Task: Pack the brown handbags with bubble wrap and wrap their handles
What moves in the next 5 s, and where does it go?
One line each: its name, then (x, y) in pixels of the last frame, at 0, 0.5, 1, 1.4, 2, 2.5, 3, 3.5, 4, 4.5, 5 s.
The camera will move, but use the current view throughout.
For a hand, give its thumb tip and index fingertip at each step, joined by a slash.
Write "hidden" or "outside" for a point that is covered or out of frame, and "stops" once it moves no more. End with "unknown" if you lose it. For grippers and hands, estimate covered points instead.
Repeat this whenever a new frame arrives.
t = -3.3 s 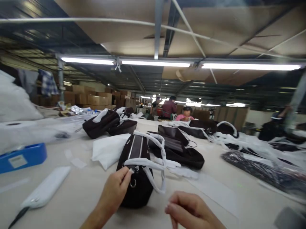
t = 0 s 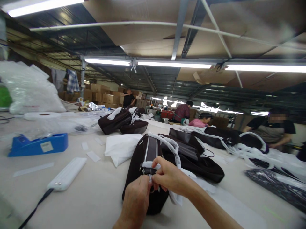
dark brown handbag with wrapped handles: (148, 174) (147, 173) (151, 172) (151, 173) (152, 175) (153, 177) (151, 177) (149, 178) (150, 177) (153, 179) (152, 178)
white wrapping strip: (150, 178) (149, 179) (149, 177) (149, 175) (147, 179) (149, 178) (149, 179) (150, 173) (146, 169) (142, 166) (143, 161)
left hand: (148, 180)/(150, 191) (145, 184)/(149, 193) (146, 176)/(152, 167) (141, 174)/(143, 181) (149, 183)/(145, 188) (149, 177)/(146, 180) (149, 179)/(147, 180) (145, 177)/(143, 182) (143, 184)/(141, 187) (144, 178)/(143, 180) (139, 174)/(146, 173)
right hand: (158, 181)/(153, 170) (154, 181)/(154, 171) (152, 177)/(155, 169) (152, 180)/(159, 172) (150, 183)/(157, 180) (163, 206)/(160, 197) (156, 187)/(151, 189) (171, 168)/(166, 163) (147, 172)/(136, 177) (144, 169)/(140, 163) (148, 164)/(145, 159)

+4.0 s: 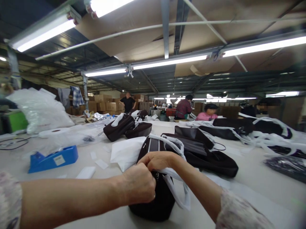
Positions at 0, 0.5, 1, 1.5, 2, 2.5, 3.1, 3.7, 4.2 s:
dark brown handbag with wrapped handles: (153, 178) (155, 180) (154, 179) (149, 178) (144, 180) (144, 180) (145, 182) (145, 180) (149, 175)
white wrapping strip: (147, 171) (144, 167) (144, 163) (140, 165) (141, 177) (143, 178) (144, 180) hidden hidden
left hand: (147, 185)/(145, 189) (145, 180)/(146, 181) (141, 176)/(148, 174) (139, 168)/(137, 176) (145, 183)/(137, 185) (141, 179)/(137, 184) (141, 180)/(138, 185) (138, 179)/(136, 182) (136, 180)/(137, 178)
right hand: (150, 173)/(139, 180) (145, 171)/(142, 165) (149, 165)/(145, 160) (146, 165)/(145, 172) (142, 194)/(142, 197) unknown

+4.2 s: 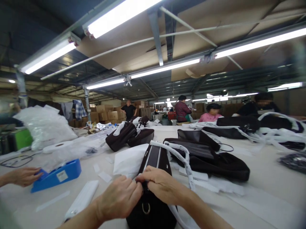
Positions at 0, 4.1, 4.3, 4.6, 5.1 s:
dark brown handbag with wrapped handles: (153, 186) (156, 187) (149, 192) stops
white wrapping strip: hidden (149, 196) (142, 199) (140, 196) (140, 194)
left hand: (140, 193)/(141, 190) (146, 201)/(148, 198) (141, 199)/(145, 201) (137, 203)/(142, 208) (138, 204)/(142, 200)

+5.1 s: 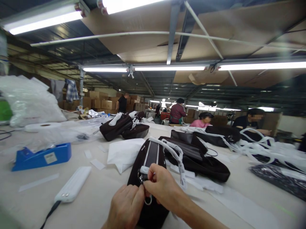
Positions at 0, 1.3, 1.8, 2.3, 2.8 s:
left hand: (142, 192)/(146, 189) (150, 187)/(137, 188) (147, 188)/(142, 191) (148, 179)/(138, 187) (139, 190)/(143, 193)

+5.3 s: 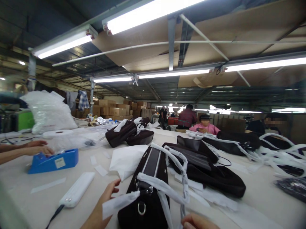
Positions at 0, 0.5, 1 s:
dark brown handbag with wrapped handles: (148, 189) (155, 181) (149, 137)
white wrapping strip: (120, 203) (145, 205) (144, 123)
left hand: (125, 197)/(121, 182) (141, 194)/(143, 184) unknown

